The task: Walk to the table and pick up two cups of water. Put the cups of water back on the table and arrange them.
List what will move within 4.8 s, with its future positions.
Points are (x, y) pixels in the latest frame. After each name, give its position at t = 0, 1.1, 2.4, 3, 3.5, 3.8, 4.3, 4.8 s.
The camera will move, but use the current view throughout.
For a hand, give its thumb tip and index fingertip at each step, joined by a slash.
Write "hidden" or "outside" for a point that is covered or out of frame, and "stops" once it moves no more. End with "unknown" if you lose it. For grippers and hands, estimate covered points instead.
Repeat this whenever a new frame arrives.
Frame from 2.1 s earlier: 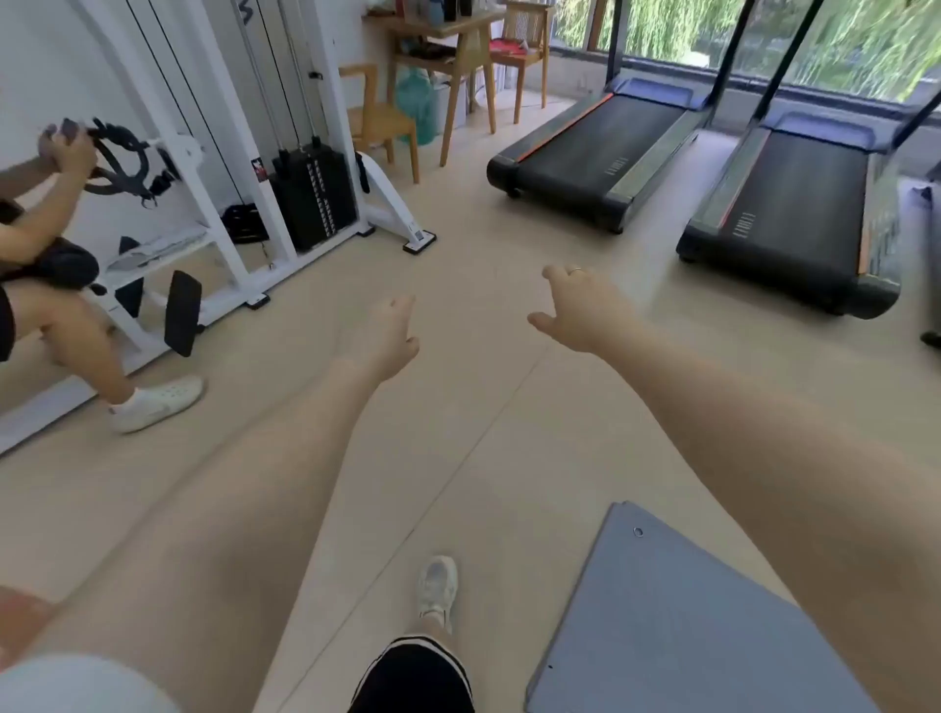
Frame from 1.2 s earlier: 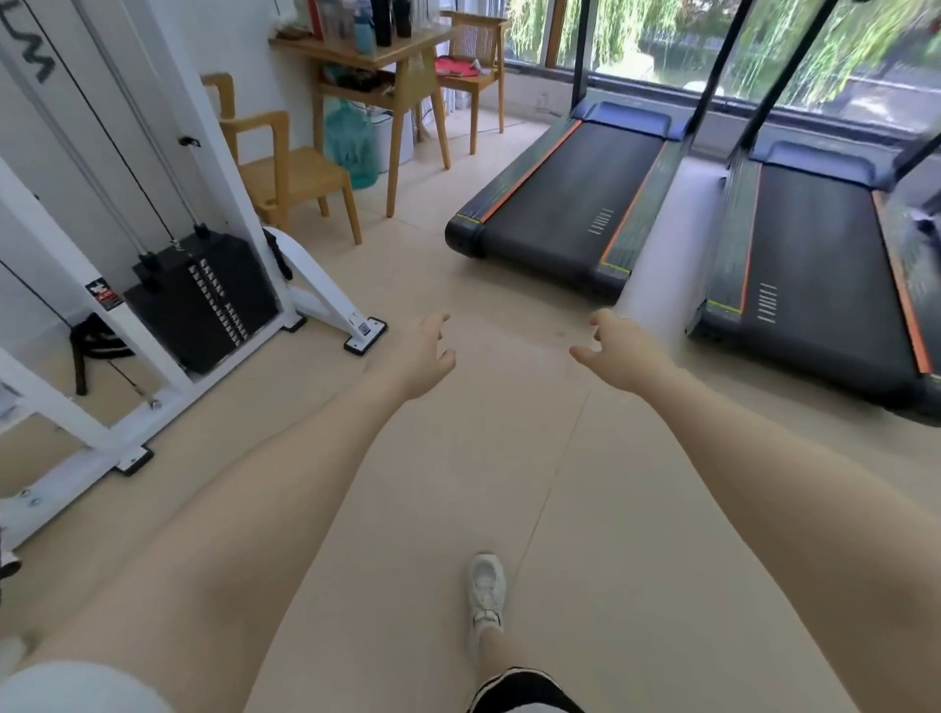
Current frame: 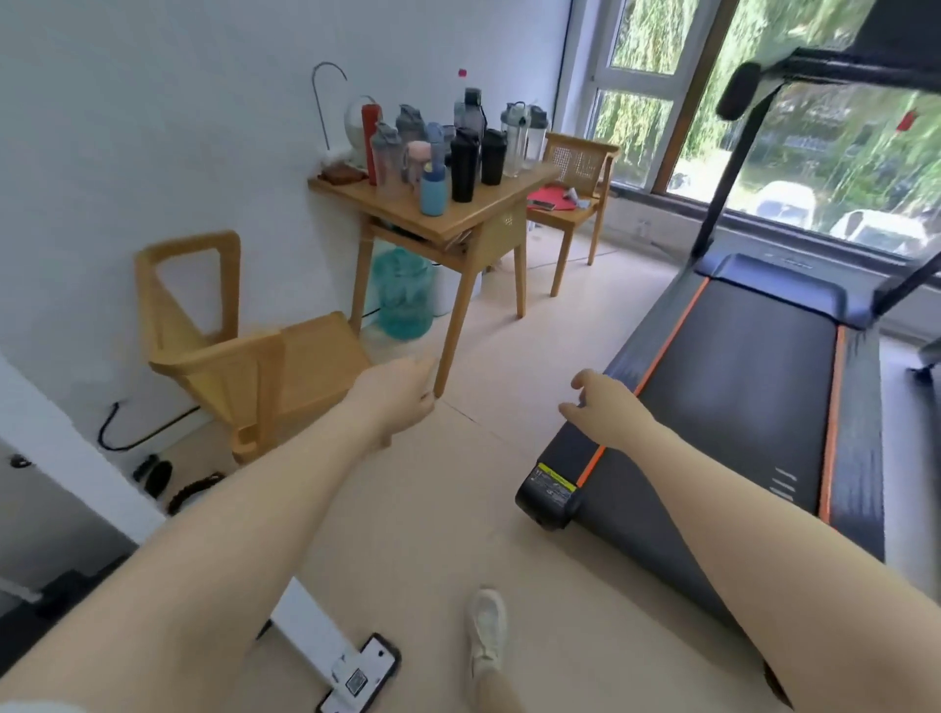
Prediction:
clear bottle with white lid and navy handle: (513, 140) (513, 140) (519, 134) (528, 123) (532, 56) (520, 34) (452, 29) (369, 51)
clear shaker with gray lid: (535, 137) (535, 137) (537, 128) (539, 128) (546, 54) (535, 32) (471, 27) (397, 35)
left hand: (434, 384)/(440, 355) (532, 106)/(537, 94) (530, 104)/(512, 101) (543, 111)/(527, 101) (542, 52)/(529, 26) (528, 31)/(516, 0) (457, 22)/outside (369, 41)/(344, 15)
right hand: (559, 402)/(573, 379) (562, 128)/(567, 128) (538, 114)/(532, 102) (543, 123)/(531, 105) (550, 49)/(536, 27) (536, 28)/(524, 1) (464, 19)/outside (390, 30)/(384, 3)

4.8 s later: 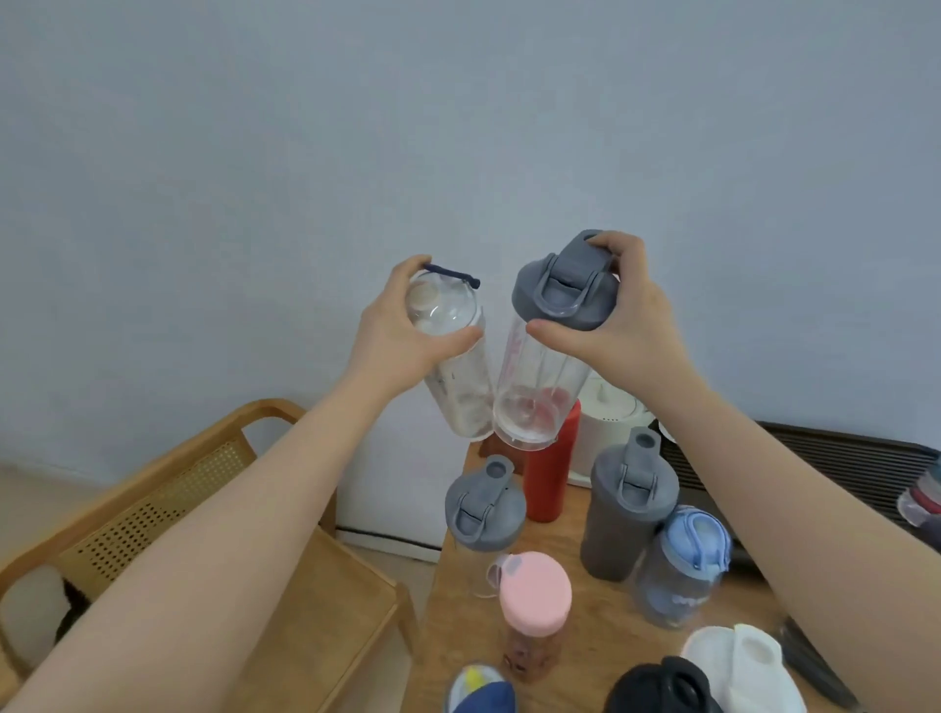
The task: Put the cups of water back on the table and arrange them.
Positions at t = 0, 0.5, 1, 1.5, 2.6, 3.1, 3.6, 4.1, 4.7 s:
clear bottle with white lid and navy handle: (453, 350) (473, 417) (485, 420) (475, 407) (495, 409) (502, 413) (493, 418) (488, 425) (488, 425)
clear shaker with gray lid: (551, 341) (527, 350) (536, 394) (546, 455) (533, 481) (530, 489) (535, 500) stops
gray-lidded clear shaker with red lettering: (484, 522) (484, 522) (484, 522) (492, 513) (447, 479) (447, 479) (447, 479) (452, 485) (458, 495)
smoky dark shaker with gray lid: (626, 507) (626, 507) (626, 507) (626, 507) (626, 507) (626, 507) (623, 488) (628, 504) (612, 512)
left hand: (475, 325)/(436, 256) (503, 420)/(487, 368) (516, 413)/(501, 369) (481, 548)/(521, 471) (500, 419)/(493, 358) (511, 428)/(501, 390) (504, 430)/(505, 380) (473, 515)/(474, 446) (452, 521)/(496, 463)
right hand: (528, 323)/(580, 239) (509, 345)/(565, 272) (523, 400)/(573, 321) (535, 482)/(558, 395) (509, 473)/(569, 444) (508, 500)/(561, 439) (579, 431)/(635, 408) (576, 478)/(632, 431) (577, 465)/(634, 422)

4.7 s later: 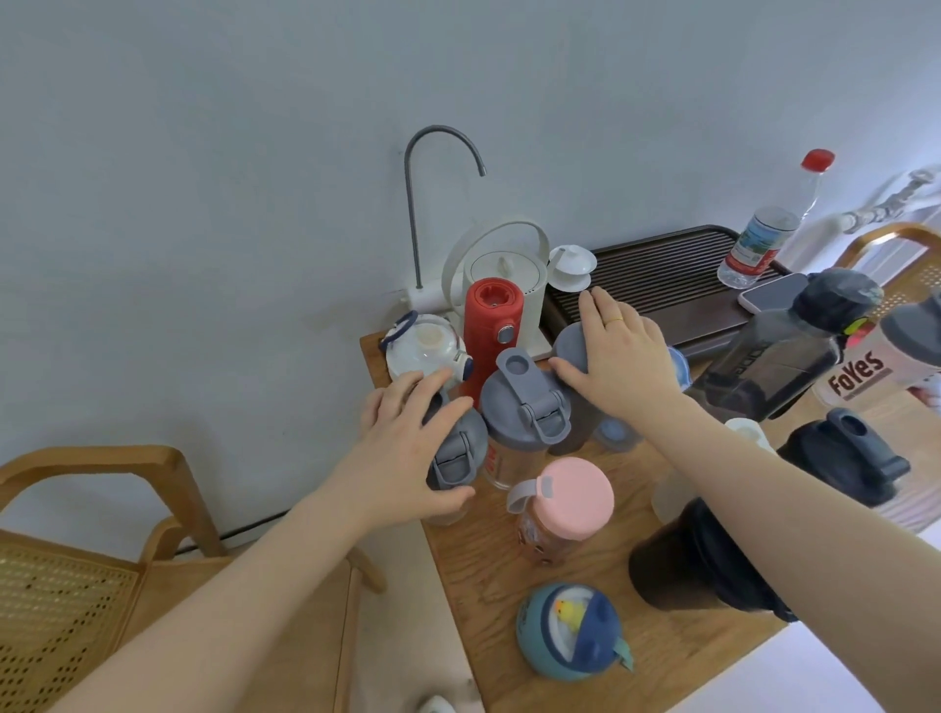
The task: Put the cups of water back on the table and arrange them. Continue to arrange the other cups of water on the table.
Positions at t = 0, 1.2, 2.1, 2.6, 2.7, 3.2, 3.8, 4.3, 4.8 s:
gray-lidded clear shaker with red lettering: (453, 453) (449, 451) (449, 451) (449, 451) (449, 451) (449, 451) (449, 451) (440, 435) (447, 429)
smoky dark shaker with gray lid: (578, 382) (633, 396) (625, 388) (614, 399) stops
dark square bottle with green button: (787, 347) (854, 272) (564, 285) (576, 288) stops
left hand: (476, 488)/(471, 394) (664, 404)/(639, 317) (647, 413)/(623, 308) (621, 352)/(578, 278) (542, 327)/(488, 278) (461, 367)/(411, 326) (440, 348)/(372, 299) (474, 456)/(408, 392) (489, 451)/(403, 364)
right hand: (550, 355)/(585, 286) (831, 270)/(856, 197) (577, 323)/(550, 269) (604, 303)/(558, 251) (590, 249)/(565, 200) (484, 344)/(468, 288) (494, 369)/(475, 326) (521, 446)/(485, 359) (529, 406)/(521, 336)

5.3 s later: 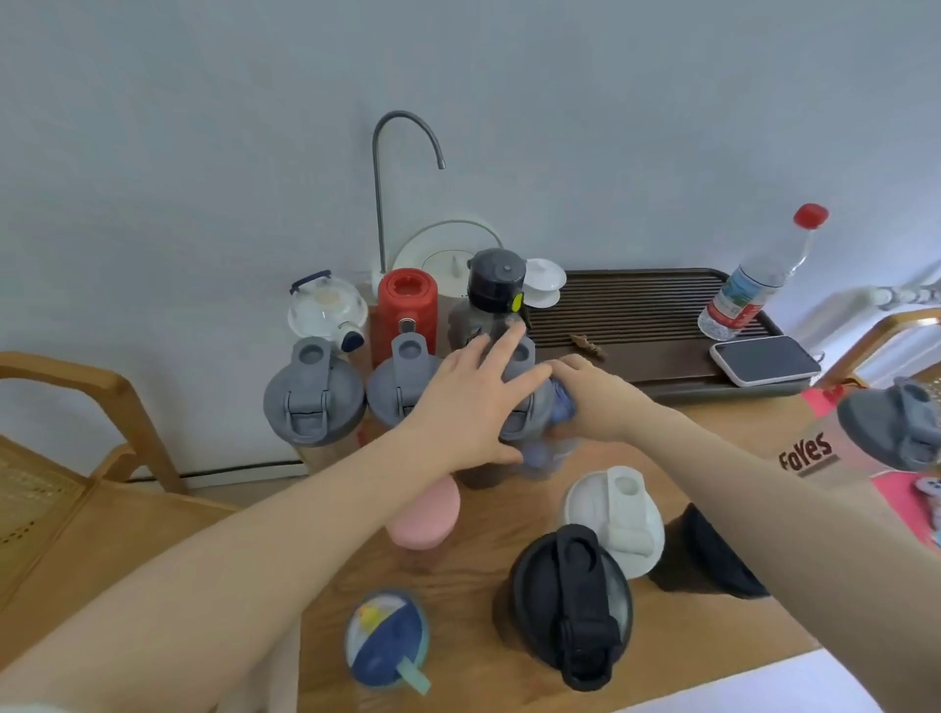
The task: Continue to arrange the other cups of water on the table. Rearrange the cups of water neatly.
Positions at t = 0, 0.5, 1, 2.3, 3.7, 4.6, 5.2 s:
small bottle with light blue lid: (550, 423) (571, 427) (580, 419) stops
pink-lidded patterned bottle: (423, 517) (423, 517) (425, 522) (761, 396) (733, 428) stops
teal kids' bottle with blue lid: (387, 639) (387, 639) (387, 639) (631, 432) (669, 493) (640, 472) (640, 472)
tall black shaker: (566, 603) (566, 603) (566, 603) (566, 603) (566, 603) (461, 549) (452, 526)
clear shaker with white lid: (612, 520) (612, 520) (612, 520) (612, 520) (612, 520) (534, 527) (551, 510)
left hand: (525, 444)/(552, 352) (539, 441)/(539, 366) (422, 528)/(383, 474) (742, 484)/(669, 332) (712, 522)/(664, 478) (495, 600)/(477, 465) (582, 540)/(550, 450)
right hand: (542, 439)/(536, 377) (552, 414)/(564, 358) (563, 598)/(511, 529) (783, 398)/(855, 354) (690, 501)/(655, 456) (545, 582)/(519, 489) (623, 533)/(623, 473)

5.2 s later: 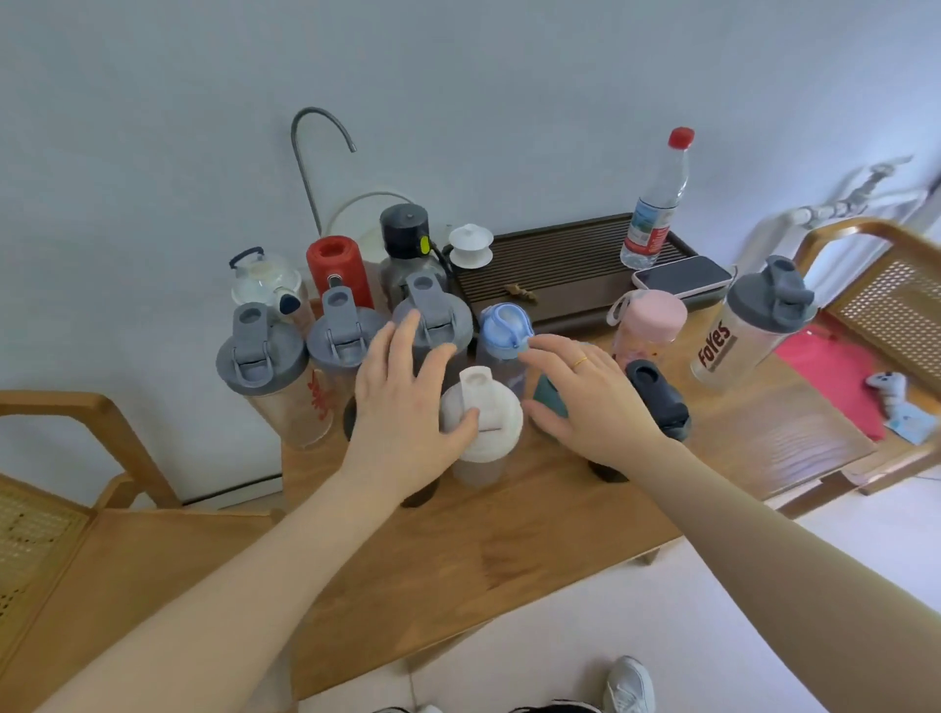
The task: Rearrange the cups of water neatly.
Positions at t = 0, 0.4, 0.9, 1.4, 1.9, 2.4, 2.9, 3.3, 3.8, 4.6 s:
gray-lidded FoYes shaker with dark lettering: (751, 323) (757, 321) (740, 328) (758, 356) (641, 511) (314, 557) (313, 449) (300, 444) stops
teal kids' bottle with blue lid: (550, 394) (550, 394) (550, 394) (550, 394) (550, 394) (550, 394) (550, 394) (550, 394) (550, 394) (565, 381)
tall black shaker: (390, 441) (390, 441) (390, 441) (390, 441) (390, 441) (390, 441) (390, 441) (402, 449) (389, 422) (389, 422)
short black shaker: (650, 412) (650, 412) (650, 412) (650, 412) (635, 445) (491, 532) (444, 531) (461, 519) (561, 474) (579, 434)
left hand: (480, 402)/(450, 342) (793, 348)/(765, 274) (820, 339)/(784, 264) (861, 377)/(825, 286) (716, 550)/(678, 437) (349, 587)/(283, 480) (332, 465)/(285, 391) (405, 475)/(412, 380) (460, 483)/(489, 409) (600, 458)/(567, 363)
right hand: (524, 402)/(523, 358) (875, 298)/(858, 291) (881, 334)/(865, 334) (790, 311)/(771, 304) (628, 471)/(608, 401) (473, 533)/(458, 445) (422, 538)/(421, 450) (442, 521)/(433, 436) (555, 486)/(543, 411) (571, 388)/(538, 344)

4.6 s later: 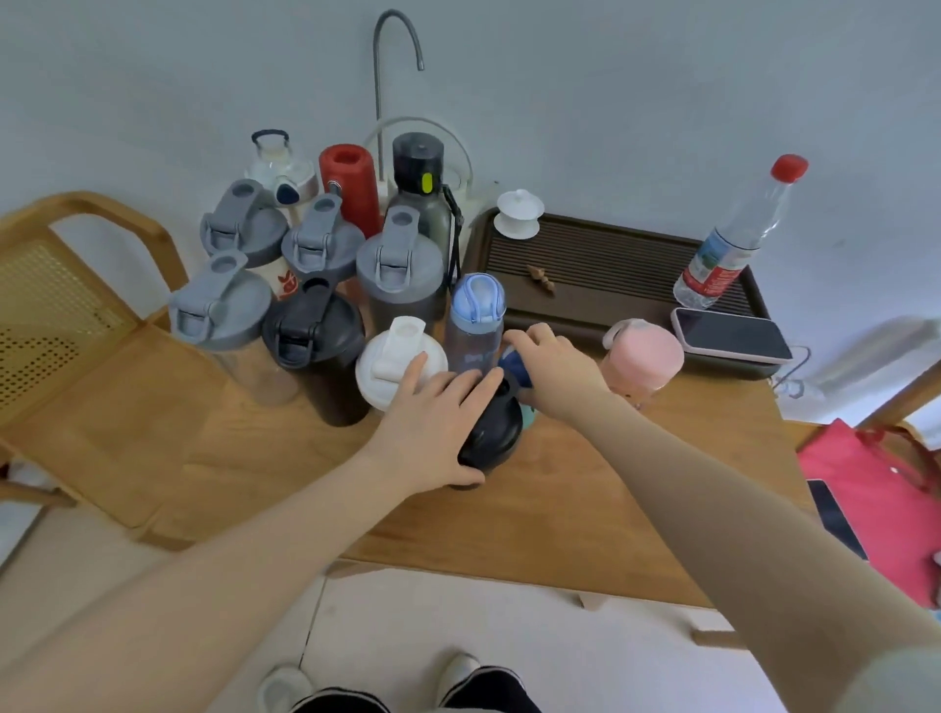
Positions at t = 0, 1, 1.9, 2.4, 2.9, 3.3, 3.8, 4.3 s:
pink-lidded patterned bottle: (638, 362) (610, 372) (538, 314) stops
teal kids' bottle with blue lid: (518, 379) (549, 375) (560, 425) (547, 425) (541, 401) (565, 396) stops
short black shaker: (487, 434) (502, 417) (479, 370) (502, 383) (491, 378) (470, 380) (461, 388) (443, 372)
clear shaker with white lid: (398, 366) (398, 366) (398, 366) (398, 366) (414, 380) (412, 373) (405, 379) (382, 361)
left hand: (490, 466)/(502, 356) (576, 338)/(567, 293) (528, 442)/(567, 377) (466, 433)/(497, 350) (387, 442)/(415, 341) (393, 435)/(412, 347) (390, 429)/(408, 352) (235, 327)/(232, 243)
right hand: (517, 388)/(507, 330) (602, 368)/(623, 314) (523, 331)/(538, 279) (533, 452)/(563, 371) (512, 417)/(561, 332) (452, 364)/(477, 321) (470, 395)/(459, 387) (264, 355)/(283, 267)

